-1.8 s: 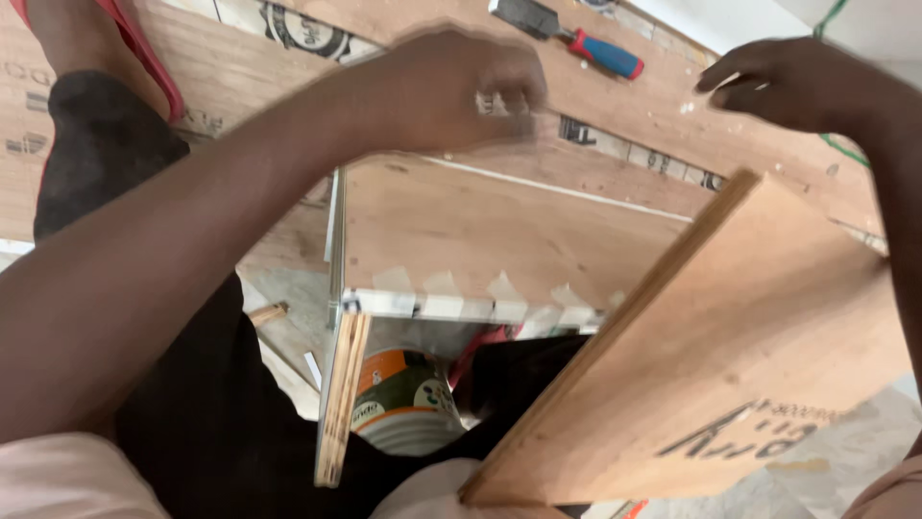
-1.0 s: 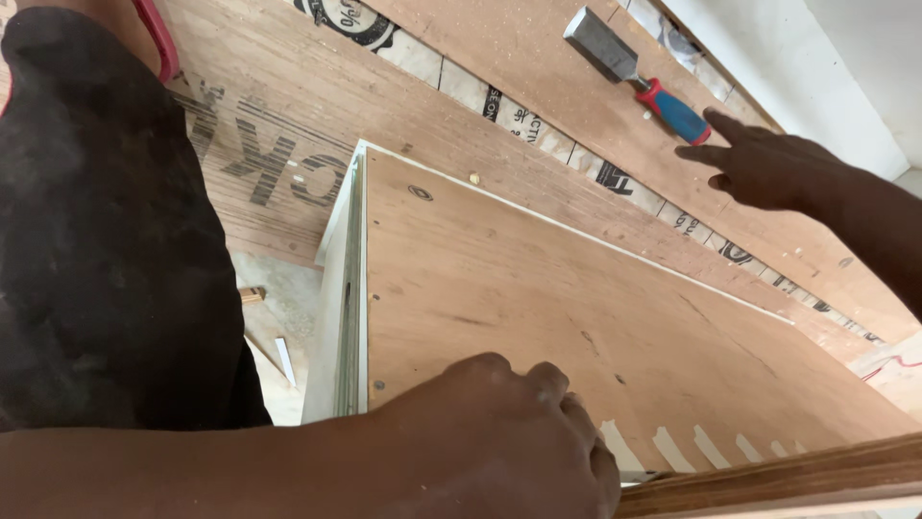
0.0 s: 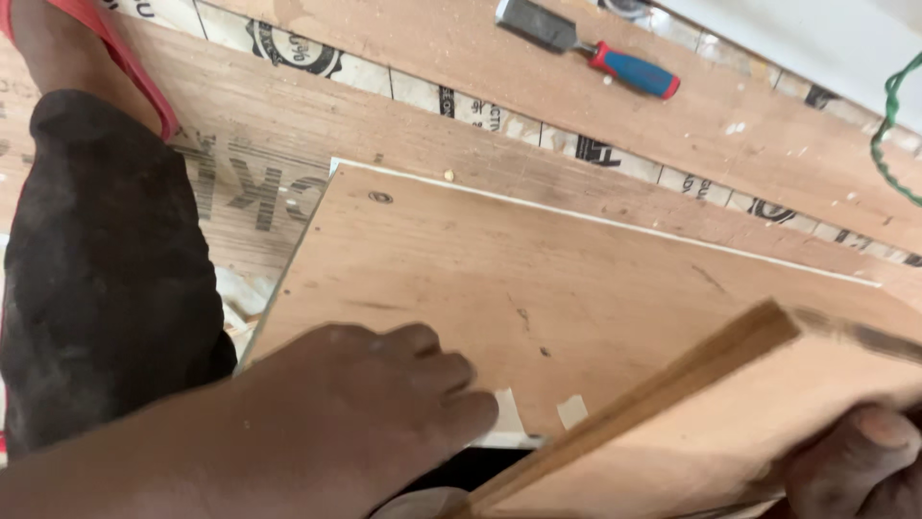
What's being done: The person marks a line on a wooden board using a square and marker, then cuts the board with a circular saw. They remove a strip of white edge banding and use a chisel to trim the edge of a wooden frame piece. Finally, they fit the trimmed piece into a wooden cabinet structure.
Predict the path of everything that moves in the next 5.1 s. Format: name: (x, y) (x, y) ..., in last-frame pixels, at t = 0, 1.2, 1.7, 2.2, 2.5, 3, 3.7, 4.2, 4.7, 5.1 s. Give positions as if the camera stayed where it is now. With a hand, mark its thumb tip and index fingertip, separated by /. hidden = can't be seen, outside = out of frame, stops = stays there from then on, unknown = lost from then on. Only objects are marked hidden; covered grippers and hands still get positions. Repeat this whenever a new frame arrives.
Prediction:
chisel with blue and red handle: (586, 48) hidden hidden hidden (830, 416) (804, 384) (687, 405) (671, 470) outside (496, 493)
square plywood board with black lettering: (720, 432) (741, 391) (736, 468) (750, 434) (704, 375) (663, 344) (651, 245) (663, 238) (769, 309) (769, 309)
metal hand plane with red handle: hidden hidden hidden hidden outside (876, 337) (864, 458) stops
right hand: (850, 310)/(877, 248) (898, 374)/outside (900, 389)/(921, 330) (752, 266)/(799, 220) (632, 331)/(709, 285) (578, 457)/(609, 416) (877, 394)/(844, 385) (834, 410)/(816, 396) outside outside/(500, 516)

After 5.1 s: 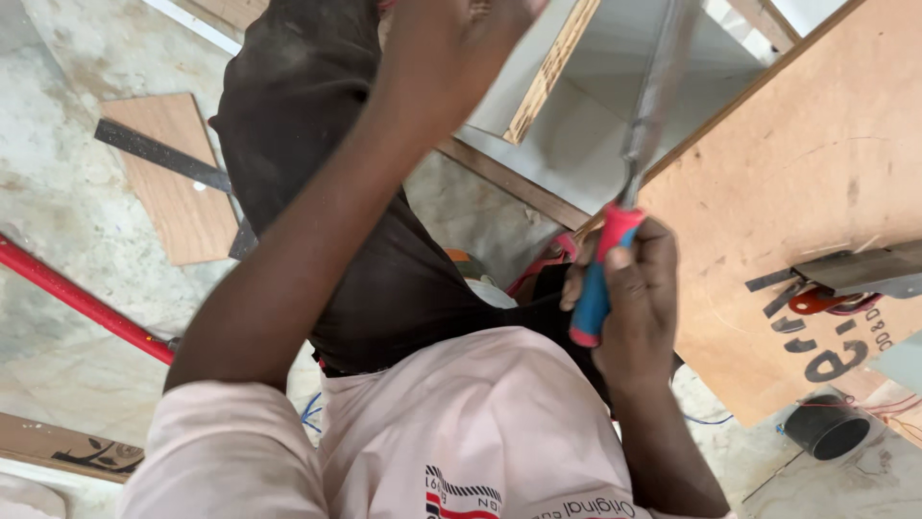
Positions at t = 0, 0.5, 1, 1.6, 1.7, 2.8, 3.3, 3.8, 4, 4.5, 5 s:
chisel with blue and red handle: (630, 187) (533, 227) (530, 195) (524, 193) (533, 172) (532, 135) (530, 127) (525, 115) (523, 121) (521, 116) (519, 105)
left hand: (529, 18)/(521, 6) (523, 139)/(502, 91) (553, 75)/(534, 38) (552, 77)/(534, 23) (556, 65)/(528, 20) unknown
right hand: (612, 253)/(617, 219) (528, 266)/(526, 236) (520, 206)/(505, 208) (511, 201)/(501, 200) (522, 191)/(507, 194) (524, 137)/(502, 153) (519, 123)/(497, 144) (512, 112)/(492, 130) (511, 117)/(492, 141) (505, 111)/(487, 130) (502, 101)/(481, 116)

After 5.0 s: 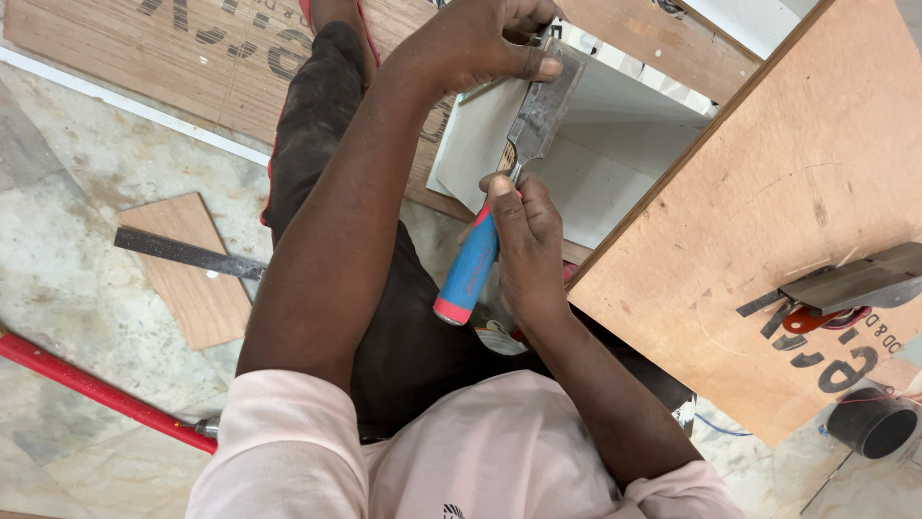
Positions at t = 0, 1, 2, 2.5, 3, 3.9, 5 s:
chisel with blue and red handle: (514, 173) (505, 171) (503, 178) (511, 175) (512, 173) (684, 124) (670, 92)
left hand: (559, 78)/(558, 18) (551, 71)/(558, 16) (549, 88)/(555, 8) (552, 78)/(545, 23) (548, 76)/(551, 22) (586, 108)/outside (601, 72)/(562, 6)
right hand: (502, 179)/(482, 188) (490, 177)/(479, 190) (487, 185)/(476, 197) (496, 179)/(481, 189) (499, 179)/(483, 191) (680, 172)/(701, 133) (676, 123)/(692, 92)

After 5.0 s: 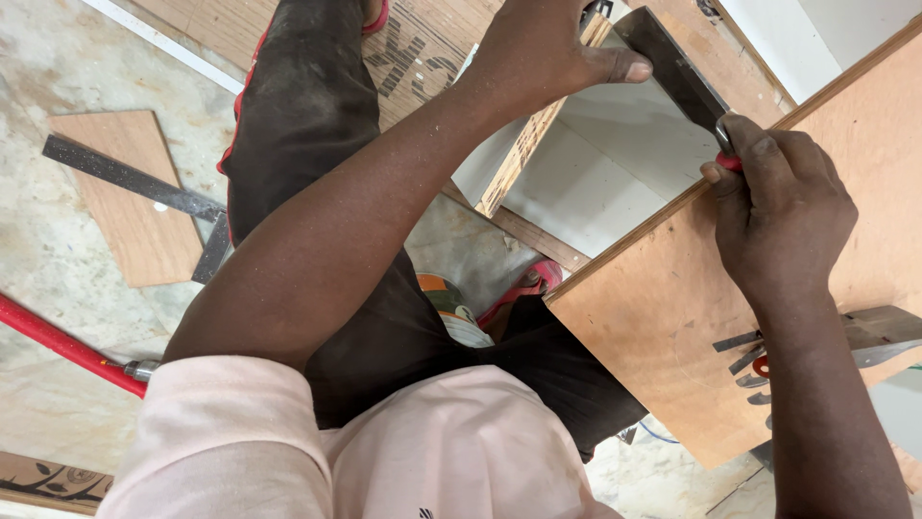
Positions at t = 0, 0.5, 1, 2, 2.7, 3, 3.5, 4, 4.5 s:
chisel with blue and red handle: (712, 121) (712, 119) (721, 105) (713, 101) (714, 110) (708, 102) (709, 102) (708, 100) hidden
right hand: (708, 155)/(734, 127) (710, 154)/(734, 125) (733, 142)/(742, 116) (724, 139)/(737, 110) (727, 146)/(737, 113) (720, 142)/(733, 108) (714, 141)/(731, 108) (718, 133)/(731, 103) (727, 145)/(733, 114)

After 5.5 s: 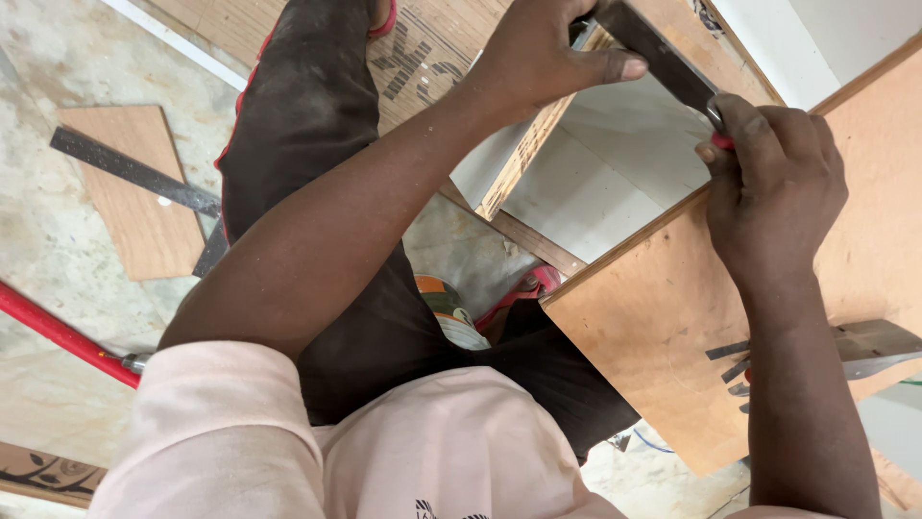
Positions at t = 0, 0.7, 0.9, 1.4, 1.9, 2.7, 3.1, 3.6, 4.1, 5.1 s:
chisel with blue and red handle: hidden (664, 195) (657, 191) (658, 187) (668, 182) (671, 176) (673, 178) (665, 162) (669, 181) (665, 180)
left hand: (639, 78)/(631, 13) (598, 79)/(606, 7) (598, 137)/(612, 16) (600, 116)/(608, 14) (600, 117)/(608, 10) (598, 119)/(610, 9) (600, 117)/(607, 6) (591, 114)/(614, 12) (598, 113)/(606, 4) (587, 111)/(608, 12)
right hand: (715, 150)/(730, 117) (673, 226)/(658, 205) (665, 219)/(654, 198) (670, 216)/(656, 194) (683, 211)/(670, 181) (688, 203)/(675, 177) (688, 205)/(674, 181) (685, 194)/(672, 162) (687, 208)/(674, 178) (684, 209)/(670, 182)

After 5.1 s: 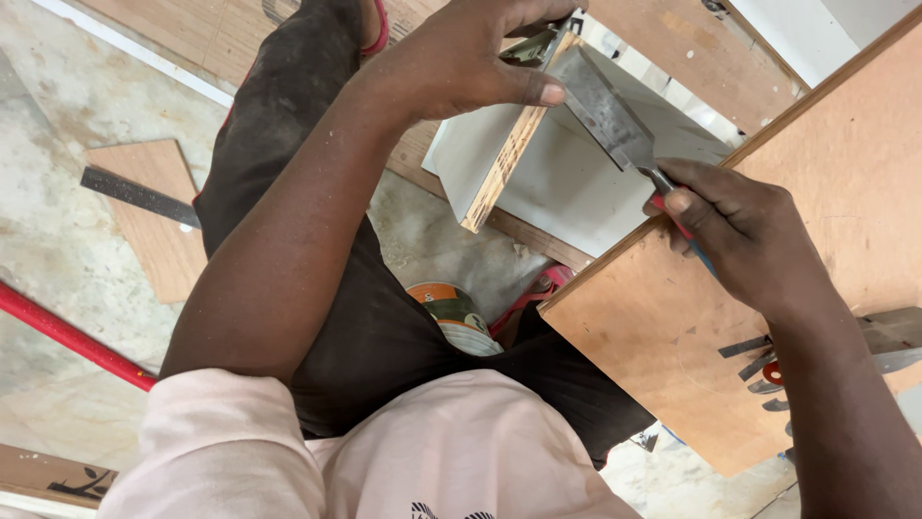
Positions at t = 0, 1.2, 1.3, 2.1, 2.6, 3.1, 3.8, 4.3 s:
chisel with blue and red handle: (648, 169) (651, 166) (651, 168) (648, 170) (648, 164) (647, 168) (634, 177) (670, 193)
left hand: (558, 105)/(572, 2) (559, 94)/(572, 0) (559, 94)/(571, 2) (552, 91)/(566, 3) (553, 83)/(569, 3) (544, 88)/(565, 4) (546, 56)/(559, 8) (563, 20)/(544, 24)
right hand: (669, 196)/(656, 170) (669, 194)/(657, 165) (669, 194)/(657, 165) (665, 195)/(655, 169) (666, 189)/(651, 168) (663, 194)/(652, 167) (648, 207)/(645, 169) (674, 225)/(680, 192)

